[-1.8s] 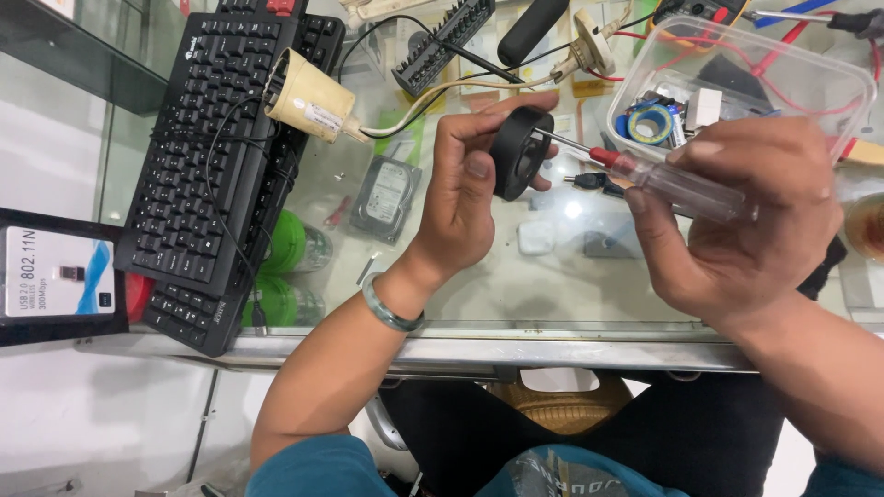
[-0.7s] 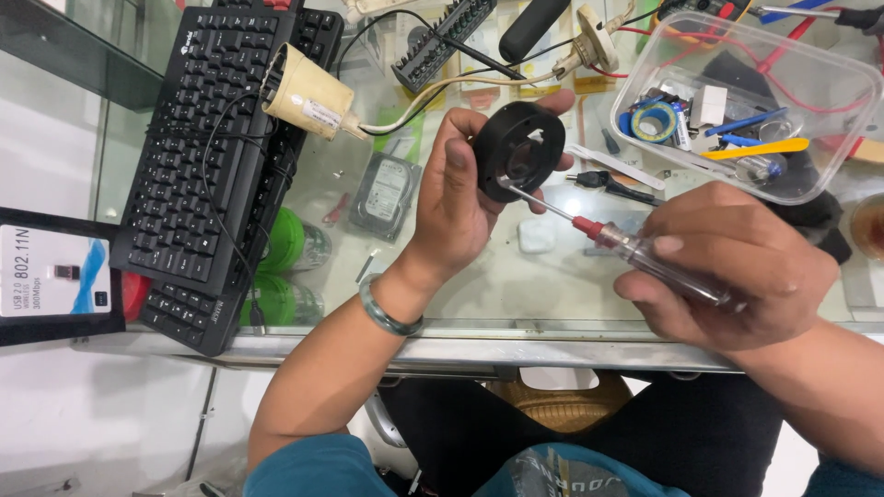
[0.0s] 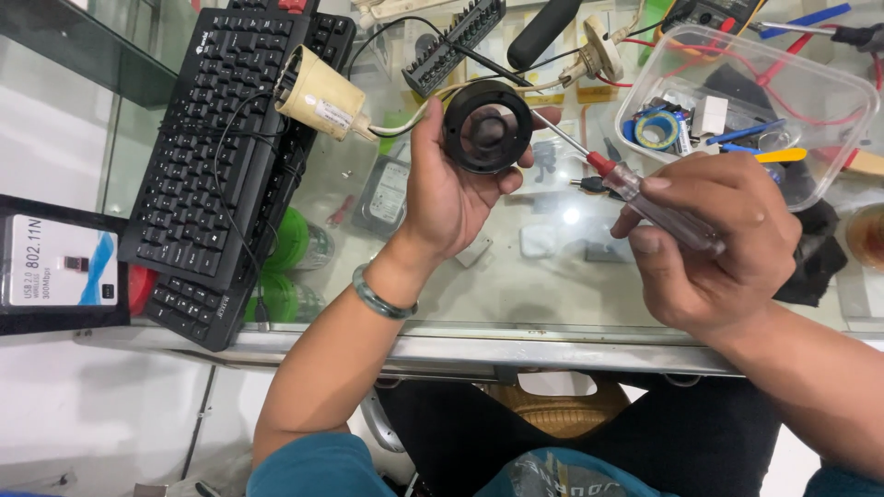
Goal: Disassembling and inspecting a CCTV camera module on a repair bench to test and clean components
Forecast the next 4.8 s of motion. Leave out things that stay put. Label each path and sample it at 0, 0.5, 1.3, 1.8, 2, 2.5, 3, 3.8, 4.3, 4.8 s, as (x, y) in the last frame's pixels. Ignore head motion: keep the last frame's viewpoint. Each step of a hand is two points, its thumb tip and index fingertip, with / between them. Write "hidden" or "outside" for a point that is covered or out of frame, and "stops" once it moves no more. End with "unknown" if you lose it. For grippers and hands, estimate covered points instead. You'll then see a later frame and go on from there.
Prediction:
black round camera lens ring: (488, 127) (502, 115) (521, 119) (531, 124) (534, 127) (513, 122) (497, 126) stops
clear-handled screwdriver with red collar: (628, 185) (641, 207) (623, 228) (607, 226) (602, 223) (583, 204) stops
left hand: (438, 97)/(523, 118) (452, 108)/(513, 90) (471, 140)/(491, 117) (480, 149)/(497, 123) (487, 154)/(492, 119) (481, 175)/(463, 142) (483, 199)/(453, 164) stops
right hand: (650, 225)/(658, 188) (665, 247)/(673, 211) (646, 273)/(658, 218) (622, 272)/(639, 222) (611, 265)/(629, 218) (613, 238)/(606, 186) (610, 221)/(603, 183) (583, 231)/(619, 194) (637, 211)/(632, 173) (630, 210)/(602, 186)

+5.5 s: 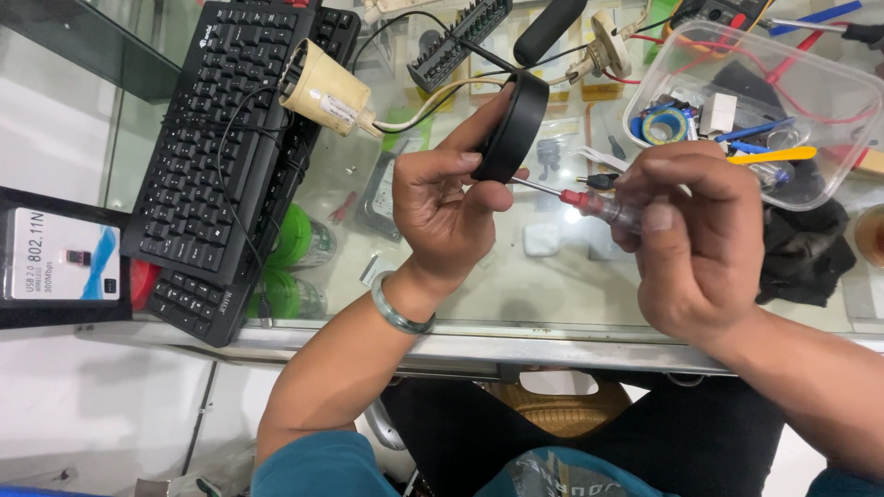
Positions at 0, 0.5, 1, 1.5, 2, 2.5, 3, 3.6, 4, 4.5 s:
black round camera lens ring: (511, 127) (503, 119) (500, 116) (504, 120) (498, 109) (508, 112) (532, 128) stops
clear-handled screwdriver with red collar: (595, 206) (585, 194) (594, 193) (590, 194) (578, 186) (585, 185) (580, 190) (586, 176) (589, 177) (592, 170)
left hand: (495, 199)/(464, 166) (490, 186)/(458, 159) (488, 183)/(455, 154) (493, 178)/(462, 155) (481, 163)/(458, 143) (483, 150)/(472, 133) (493, 137)/(495, 142) stops
right hand: (664, 206)/(665, 173) (597, 213)/(594, 173) (626, 210)/(666, 172) (658, 202)/(648, 172) (600, 209)/(596, 175) (647, 238)/(614, 178) (606, 219)/(648, 227) (611, 226)/(661, 218) (637, 208)/(664, 220) (614, 222)/(675, 206)

